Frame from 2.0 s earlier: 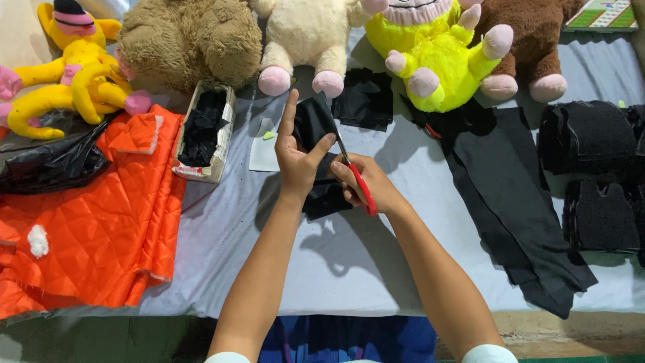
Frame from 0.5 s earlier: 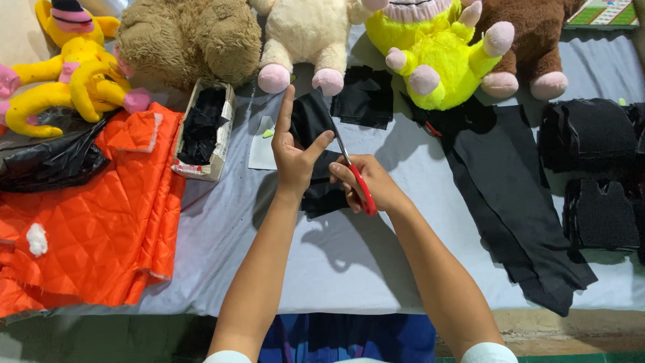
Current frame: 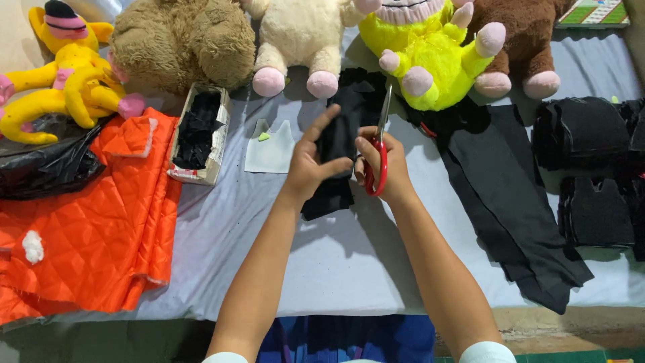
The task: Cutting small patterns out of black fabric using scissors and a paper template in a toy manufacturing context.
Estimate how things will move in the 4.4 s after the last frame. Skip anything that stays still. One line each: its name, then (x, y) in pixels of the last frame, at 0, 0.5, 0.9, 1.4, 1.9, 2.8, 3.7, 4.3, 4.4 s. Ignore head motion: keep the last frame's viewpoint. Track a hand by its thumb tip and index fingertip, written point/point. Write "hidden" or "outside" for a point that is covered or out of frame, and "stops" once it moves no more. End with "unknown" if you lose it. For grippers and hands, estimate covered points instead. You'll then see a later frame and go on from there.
red-handled scissors: (380, 144) (377, 148) (378, 146) (351, 178) (351, 171) stops
small folded black fabric piece: (338, 136) (339, 146) (318, 138) (295, 126) (304, 129) (313, 135) stops
left hand: (353, 165)/(331, 108) (332, 143)/(340, 135) (324, 134)/(319, 111) (309, 132)/(285, 94) (323, 149)/(300, 100) (335, 151)/(309, 99) (336, 150)/(305, 96) stops
right hand: (362, 142)/(357, 137) (354, 154)/(354, 148) (359, 142)/(355, 146) (337, 178)/(337, 190) (339, 173)/(340, 189) (336, 168)/(344, 182) stops

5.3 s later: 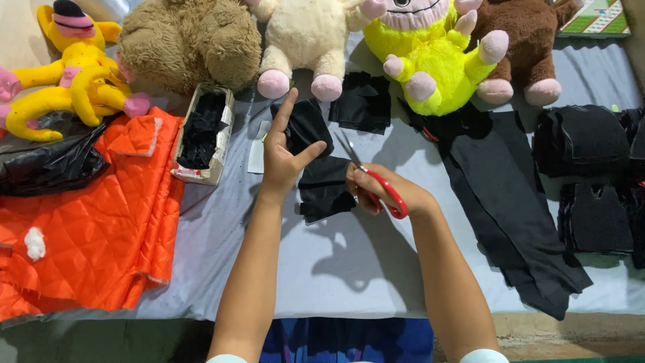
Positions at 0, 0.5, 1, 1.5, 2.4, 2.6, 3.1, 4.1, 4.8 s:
red-handled scissors: (371, 177) (362, 168) (361, 165) (361, 165) (394, 142) (396, 140) (389, 140) (385, 144) (386, 147)
small folded black fabric piece: (306, 127) (326, 137) (328, 136) (329, 135) (352, 154) (352, 146) (345, 156) (332, 157) (313, 141)
left hand: (327, 147)/(295, 97) (346, 165)/(326, 106) (350, 166)/(329, 106) (350, 166)/(330, 105) (364, 188)/(357, 124) (359, 168)/(344, 115) (334, 151)/(342, 131) (325, 139)/(332, 125) (328, 147)/(319, 122)
right hand: (355, 170)/(357, 191) (347, 164)/(356, 186) (346, 166)/(356, 186) (346, 165)/(358, 184) (375, 139)/(372, 132) (374, 145)/(373, 139) (370, 148)/(369, 141) (361, 156)/(375, 120) (384, 151)/(384, 125)

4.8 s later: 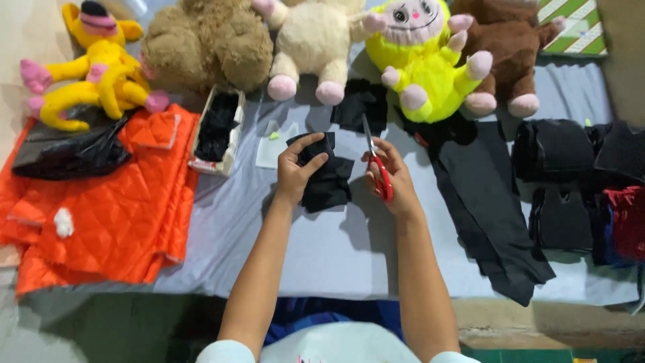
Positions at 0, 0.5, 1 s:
red-handled scissors: (375, 159) (356, 214) (354, 206)
small folded black fabric piece: (315, 152) (318, 161) (318, 167)
left hand: (328, 157)/(321, 136) (334, 177)/(326, 145) (334, 183)/(326, 148)
right hand: (373, 162)/(374, 140) (351, 222)/(339, 201) (351, 209)/(335, 198)

